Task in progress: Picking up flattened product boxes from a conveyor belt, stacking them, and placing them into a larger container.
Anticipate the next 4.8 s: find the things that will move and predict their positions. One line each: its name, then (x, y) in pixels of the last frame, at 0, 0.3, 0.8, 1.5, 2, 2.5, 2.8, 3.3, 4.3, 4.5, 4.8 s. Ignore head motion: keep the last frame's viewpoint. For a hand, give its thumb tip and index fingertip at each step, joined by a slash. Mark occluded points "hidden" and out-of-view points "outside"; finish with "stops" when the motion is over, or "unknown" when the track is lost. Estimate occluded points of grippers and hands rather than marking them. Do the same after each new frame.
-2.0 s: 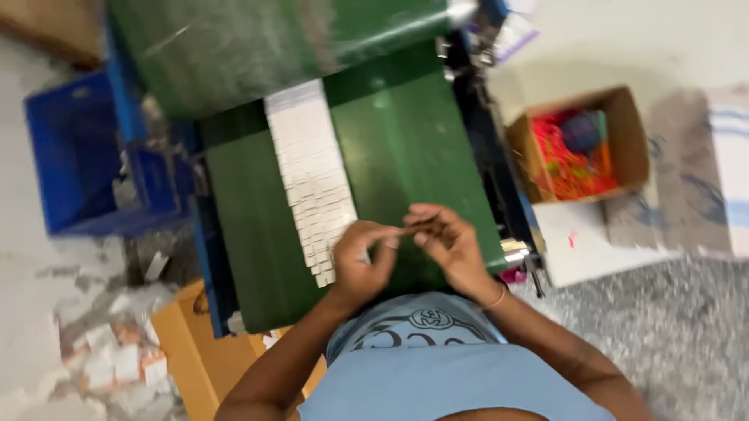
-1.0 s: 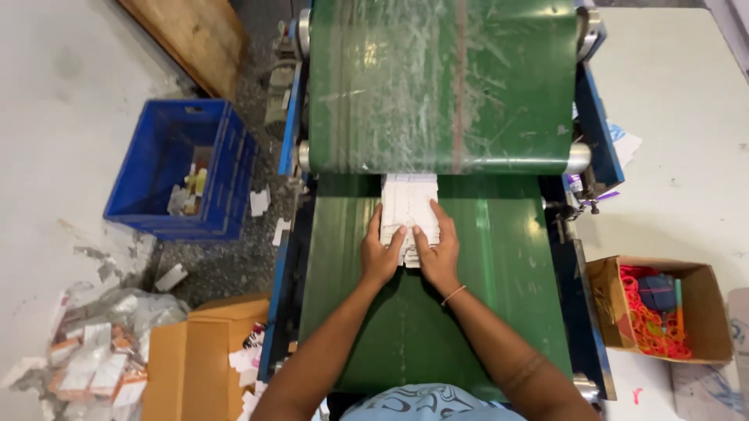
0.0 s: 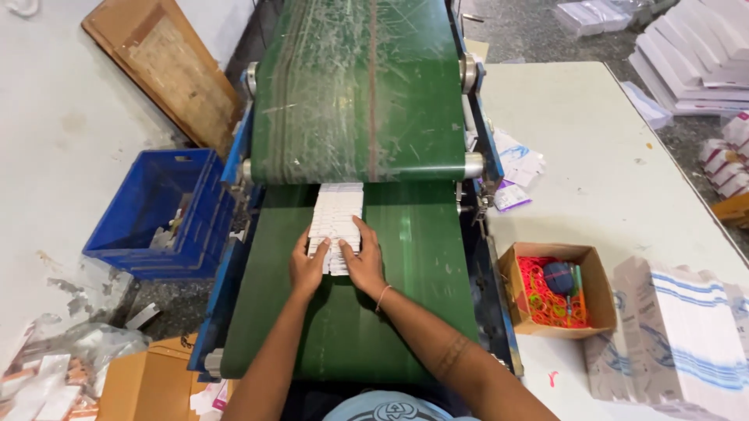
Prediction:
stack of flattened white and blue boxes: (337, 228) (332, 228) (324, 229) (325, 232) (328, 225) (329, 221) (330, 219) (328, 220) (385, 210) stops
left hand: (327, 239)/(316, 224) (326, 244)/(312, 229) (324, 260)/(307, 239) (327, 273)/(301, 246) (316, 228)/(308, 214) (322, 221)/(315, 203) (321, 221)/(314, 202) (320, 226)/(312, 206) (370, 263)/(372, 210) (372, 271)/(375, 198) (384, 276)/(380, 204)
right hand: (342, 242)/(356, 216) (344, 241)/(352, 221) (336, 249)/(347, 226) (335, 258)/(347, 231) (333, 233)/(355, 205) (333, 223)/(350, 197) (333, 223)/(350, 198) (329, 221)/(353, 190) (384, 254)/(414, 197) (388, 265)/(405, 201) (379, 264)/(391, 211)

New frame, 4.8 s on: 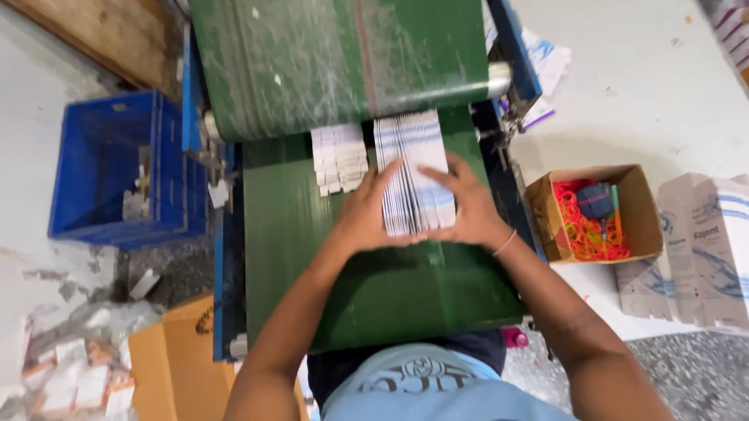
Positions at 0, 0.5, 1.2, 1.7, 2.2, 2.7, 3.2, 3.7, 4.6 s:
stack of flattened white and blue boxes: (414, 174) (415, 183) (417, 185) (417, 192) (420, 196) (417, 186) (413, 182) (417, 181) (421, 214)
small batch of flattened white boxes: (339, 159) (339, 159) (339, 159) (339, 159) (339, 159) (339, 159) (347, 172) (344, 213) hidden
left hand: (420, 245)/(402, 161) (424, 252)/(398, 166) (416, 246)/(399, 183) (415, 248)/(399, 188) (419, 249)/(401, 192) (323, 231)/(304, 211) (319, 192)/(325, 188) (319, 196)/(326, 191) (424, 325)/(413, 219)
right hand: (417, 239)/(421, 170) (412, 234)/(423, 158) (412, 204)/(443, 137) (413, 210)/(443, 143) (414, 216)/(443, 147) (409, 205)/(439, 136) (406, 200)/(434, 131) (409, 197)/(441, 127) (429, 306)/(428, 215)

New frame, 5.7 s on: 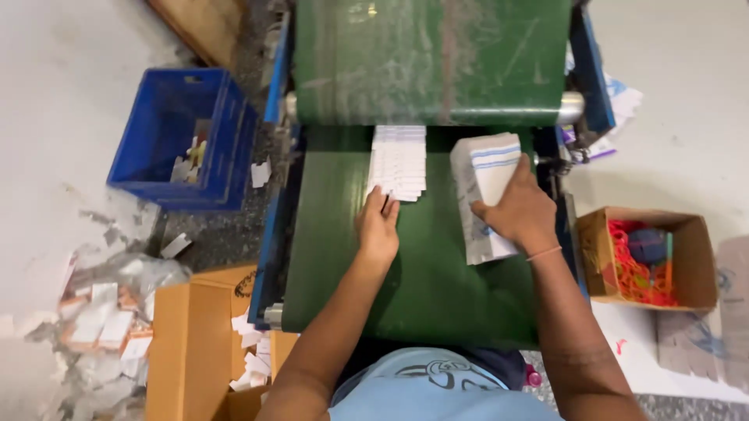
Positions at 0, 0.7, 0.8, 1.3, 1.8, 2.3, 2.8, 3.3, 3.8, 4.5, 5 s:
stack of flattened white and blue boxes: (489, 196) (509, 204) (516, 209) (519, 175) (516, 193) (554, 302) (690, 327) (689, 313) (691, 307) (630, 303) (669, 310)
small batch of flattened white boxes: (398, 164) (323, 195) (396, 194) hidden hidden hidden hidden hidden hidden hidden hidden
left hand: (375, 191)/(380, 190) (314, 242)/(309, 235) (383, 239)/(371, 225) (492, 247)/(473, 171) (495, 265)/(473, 180) (539, 300)/(532, 276) (666, 259)/(659, 249) (682, 258)/(679, 249) (628, 280)/(621, 266) (570, 242)/(576, 244) (632, 192)/(669, 173)
right hand: (472, 207)/(529, 152) (485, 217)/(550, 164) (491, 217)/(556, 167) (501, 246)/(521, 183) (484, 206)/(560, 156) (558, 320)/(551, 280) (692, 363)/(658, 314) (692, 340)/(657, 305) (693, 337)/(664, 290) (652, 340)/(608, 287) (653, 346)/(640, 285)

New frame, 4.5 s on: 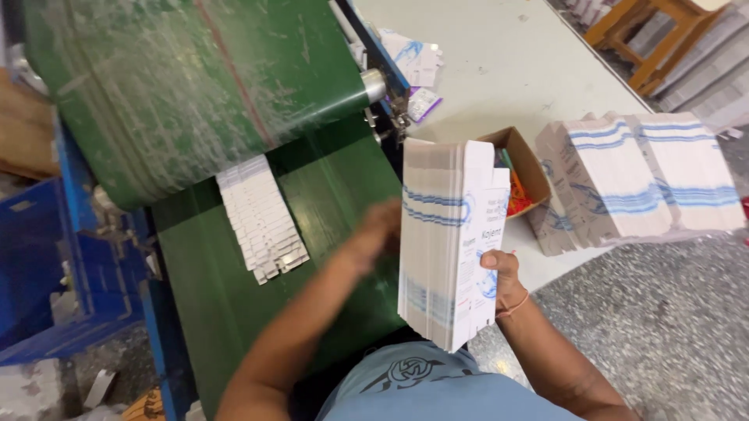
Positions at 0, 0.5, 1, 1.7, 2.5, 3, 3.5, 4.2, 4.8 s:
stack of flattened white and blue boxes: (452, 242) (463, 239) (465, 241) (480, 180) (441, 206) outside outside (712, 137) hidden
left hand: (407, 210)/(415, 208) (383, 159)/(410, 128) (425, 187)/(459, 147) (438, 238)/(411, 235) (432, 267)/(403, 226) (437, 323)/(441, 304) (441, 331)/(446, 313) (433, 348)/(441, 329) (314, 357)/(283, 326)
right hand: (487, 262)/(446, 233) (484, 268)/(465, 219) (481, 257)/(462, 203) (491, 188)/(476, 167) (455, 266)/(455, 215) outside outside (596, 214)/(612, 204) (514, 161)/(590, 129)

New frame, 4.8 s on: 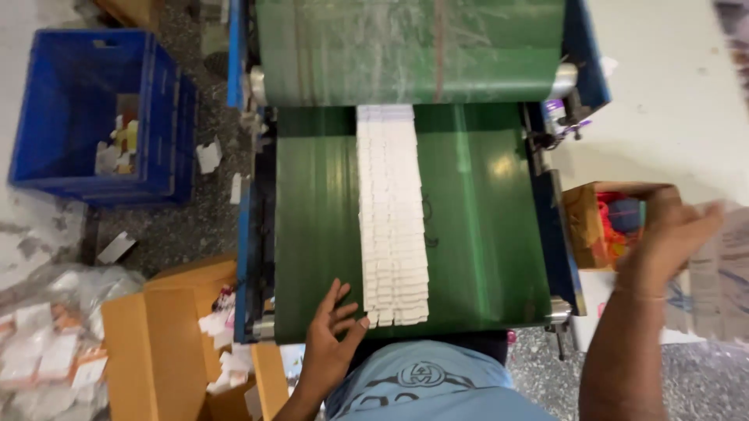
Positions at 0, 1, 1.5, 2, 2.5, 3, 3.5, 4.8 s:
stack of flattened white and blue boxes: (392, 214) (360, 174) (358, 179) (356, 182) (355, 186) (357, 186) (356, 196) (359, 205)
left hand: (362, 324)/(334, 284) (348, 169)/(334, 148) (349, 182)/(333, 155) (348, 187)/(330, 159) (348, 195)/(329, 166) (349, 200)/(330, 168) (351, 218)/(318, 183) (336, 210)/(317, 183)
right hand: (633, 208)/(717, 205) (363, 173)/(376, 132) (361, 186)/(374, 143) (360, 193)/(372, 149) (361, 201)/(372, 157) (363, 209)/(375, 163) (361, 220)/(374, 175) (387, 212)/(393, 169)

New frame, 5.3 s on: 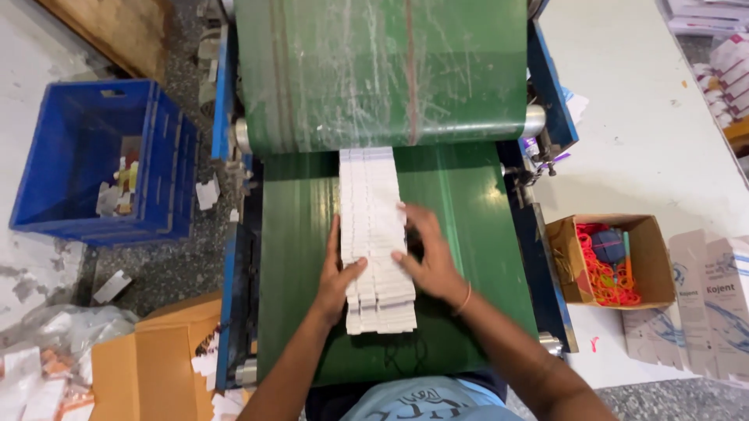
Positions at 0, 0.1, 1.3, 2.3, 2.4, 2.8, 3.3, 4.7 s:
stack of flattened white and blue boxes: (377, 240) (375, 242) (447, 215) (438, 219) (435, 222) (434, 223) (436, 227) (431, 221)
small batch of flattened white boxes: hidden hidden (390, 205) (390, 205) (390, 205) (390, 205) (390, 205) (318, 268)
left hand: (365, 262)/(338, 217) (365, 264)/(338, 218) (434, 296)/(436, 212) (451, 293)/(412, 211) (451, 296)/(412, 213) (451, 298)/(413, 215) (453, 306)/(417, 219) (294, 290)/(293, 278)
right hand: (392, 252)/(398, 208) (392, 243)/(399, 193) (439, 283)/(446, 219) (430, 247)/(478, 184) (430, 250)/(477, 185) (427, 251)/(478, 189) (430, 253)/(473, 191) (421, 237)/(460, 176)

